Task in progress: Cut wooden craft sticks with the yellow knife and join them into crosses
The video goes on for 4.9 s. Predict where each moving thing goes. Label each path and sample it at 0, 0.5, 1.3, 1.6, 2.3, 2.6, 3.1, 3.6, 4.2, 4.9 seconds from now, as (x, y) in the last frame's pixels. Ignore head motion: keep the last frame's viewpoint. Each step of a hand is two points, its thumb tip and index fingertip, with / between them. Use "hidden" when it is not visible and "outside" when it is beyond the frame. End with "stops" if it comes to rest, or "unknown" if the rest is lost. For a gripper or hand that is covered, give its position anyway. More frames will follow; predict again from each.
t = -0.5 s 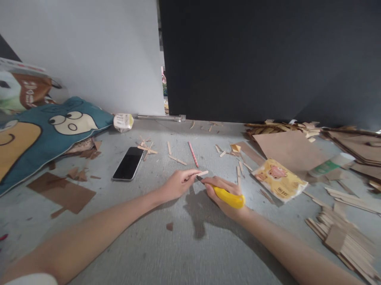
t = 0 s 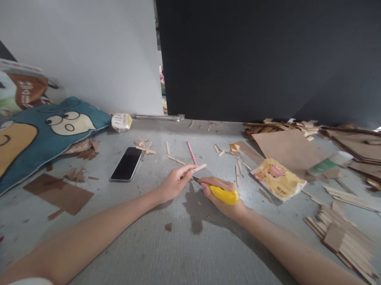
yellow and black utility knife: (219, 192) (221, 194) (223, 195) (223, 194) (221, 189) (218, 192) (216, 193) (214, 194) (211, 196) (212, 198)
wooden craft stick: (197, 169) (195, 163) (195, 162) (196, 163) (191, 160) stops
left hand: (195, 171)/(201, 169) (193, 167)/(193, 170) (193, 165)/(189, 172) (194, 167)/(189, 173) (189, 164)/(194, 168) (190, 166)/(193, 165) (192, 166)/(193, 166) (189, 169)/(192, 166) (190, 169)/(193, 168) (190, 168)/(195, 166)
right hand: (202, 185)/(197, 186) (206, 186)/(199, 183) (207, 186)/(200, 179) (208, 185)/(201, 178) (209, 182)/(211, 175) (207, 185)/(204, 180) (206, 186)/(200, 181) (204, 188)/(199, 183) stops

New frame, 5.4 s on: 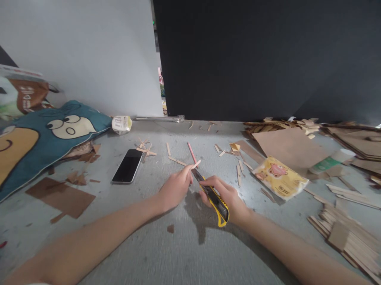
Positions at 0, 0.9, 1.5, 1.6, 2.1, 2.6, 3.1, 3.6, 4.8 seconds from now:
yellow and black utility knife: (213, 198) (216, 201) (220, 187) (223, 185) (220, 188) (222, 187) (222, 187) (222, 192) (217, 193)
wooden craft stick: (195, 165) (200, 167) (194, 167) (192, 168) (187, 170) (181, 170) (183, 161) (189, 160) (195, 163)
left hand: (191, 174)/(197, 166) (193, 174)/(202, 167) (191, 165)/(187, 170) (190, 165)/(188, 171) (185, 158)/(182, 166) (185, 158)/(183, 167) (189, 162)/(188, 166) (193, 166)/(191, 168) (194, 171)/(191, 184)
right hand: (203, 192)/(200, 187) (205, 192)/(203, 188) (210, 182)/(211, 172) (212, 180)/(208, 173) (207, 184)/(205, 178) (210, 182)/(207, 176) (211, 182)/(207, 174) (211, 188)/(207, 179) (208, 189)/(201, 179)

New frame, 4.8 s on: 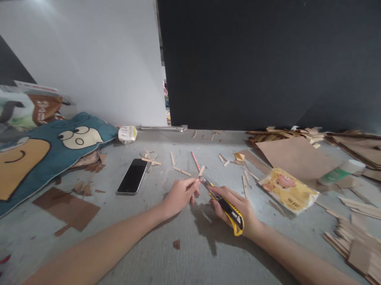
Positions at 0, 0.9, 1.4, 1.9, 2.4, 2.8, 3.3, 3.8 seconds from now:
yellow and black utility knife: (224, 206) (220, 212) (223, 212) (223, 209) (221, 208) (225, 208) (231, 202) (232, 194)
left hand: (200, 181)/(197, 195) (198, 184)/(198, 196) (199, 181)/(200, 191) (199, 180)/(200, 189) (201, 181)/(198, 194) (201, 183)/(203, 182) (201, 181)/(203, 186) (199, 178)/(201, 182)
right hand: (215, 201)/(208, 190) (212, 206)/(202, 197) (216, 206)/(207, 196) (215, 204)/(206, 187) (214, 203)/(205, 189) (216, 201)/(208, 191) (220, 194)/(213, 191) (222, 189)/(213, 184)

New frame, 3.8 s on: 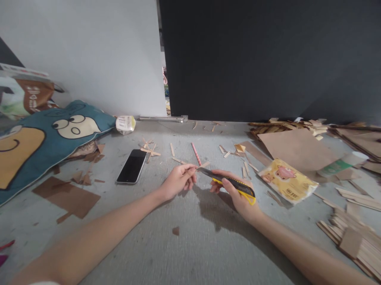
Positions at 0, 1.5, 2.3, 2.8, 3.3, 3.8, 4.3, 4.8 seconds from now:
yellow and black utility knife: (230, 184) (217, 195) (221, 191) (228, 186) (225, 194) (225, 193) (225, 191) (229, 185)
right hand: (221, 179)/(212, 174) (210, 191)/(202, 176) (211, 189)/(206, 177) (218, 181)/(209, 177) (213, 190)/(209, 179) (213, 190)/(209, 179) (213, 188)/(208, 179) (219, 180)/(211, 176)

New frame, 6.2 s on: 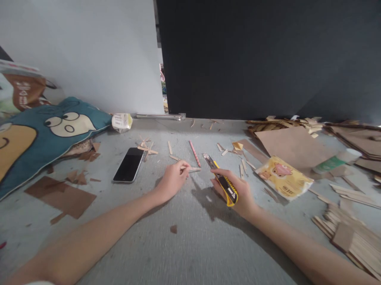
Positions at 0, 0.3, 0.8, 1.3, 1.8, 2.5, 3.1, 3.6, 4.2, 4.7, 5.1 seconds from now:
yellow and black utility knife: (223, 182) (220, 175) (213, 177) (211, 181) (210, 181) (211, 181) (219, 170) (215, 172) (217, 171) (215, 175) (214, 177)
wooden craft stick: (193, 170) (193, 168) (191, 168) (189, 169) (189, 169) (190, 169) (194, 174) (198, 174) (203, 163) (205, 167) (208, 172)
left hand: (190, 168)/(190, 171) (189, 167)/(188, 175) (187, 166)/(190, 172) (190, 167)/(193, 172) (190, 167)/(192, 173) (190, 169)/(191, 175) (201, 176)/(197, 179) (199, 168)/(197, 176) (198, 169)/(198, 175) (200, 170)/(197, 180) (202, 173)/(198, 183)
right hand: (213, 182)/(211, 174) (228, 175)/(214, 168) (211, 182)/(208, 173) (211, 186)/(204, 171) (210, 186)/(204, 171) (211, 186)/(204, 171) (215, 176)/(216, 182) (211, 178)/(213, 183) (214, 175)/(212, 169) (214, 178)/(204, 172) (215, 180)/(209, 181)

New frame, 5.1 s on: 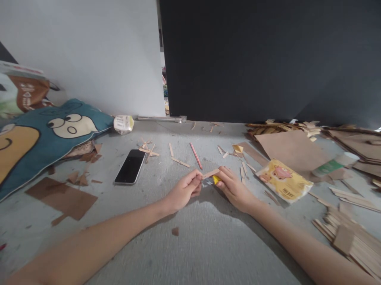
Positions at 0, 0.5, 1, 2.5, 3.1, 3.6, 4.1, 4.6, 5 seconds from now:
left hand: (203, 175)/(199, 185) (203, 175)/(199, 186) (206, 177)/(201, 188) (202, 187)/(199, 191) (202, 187)/(206, 187) (203, 187)/(205, 187) (203, 188)/(199, 189) (204, 186)/(201, 189) (205, 187)/(208, 188)

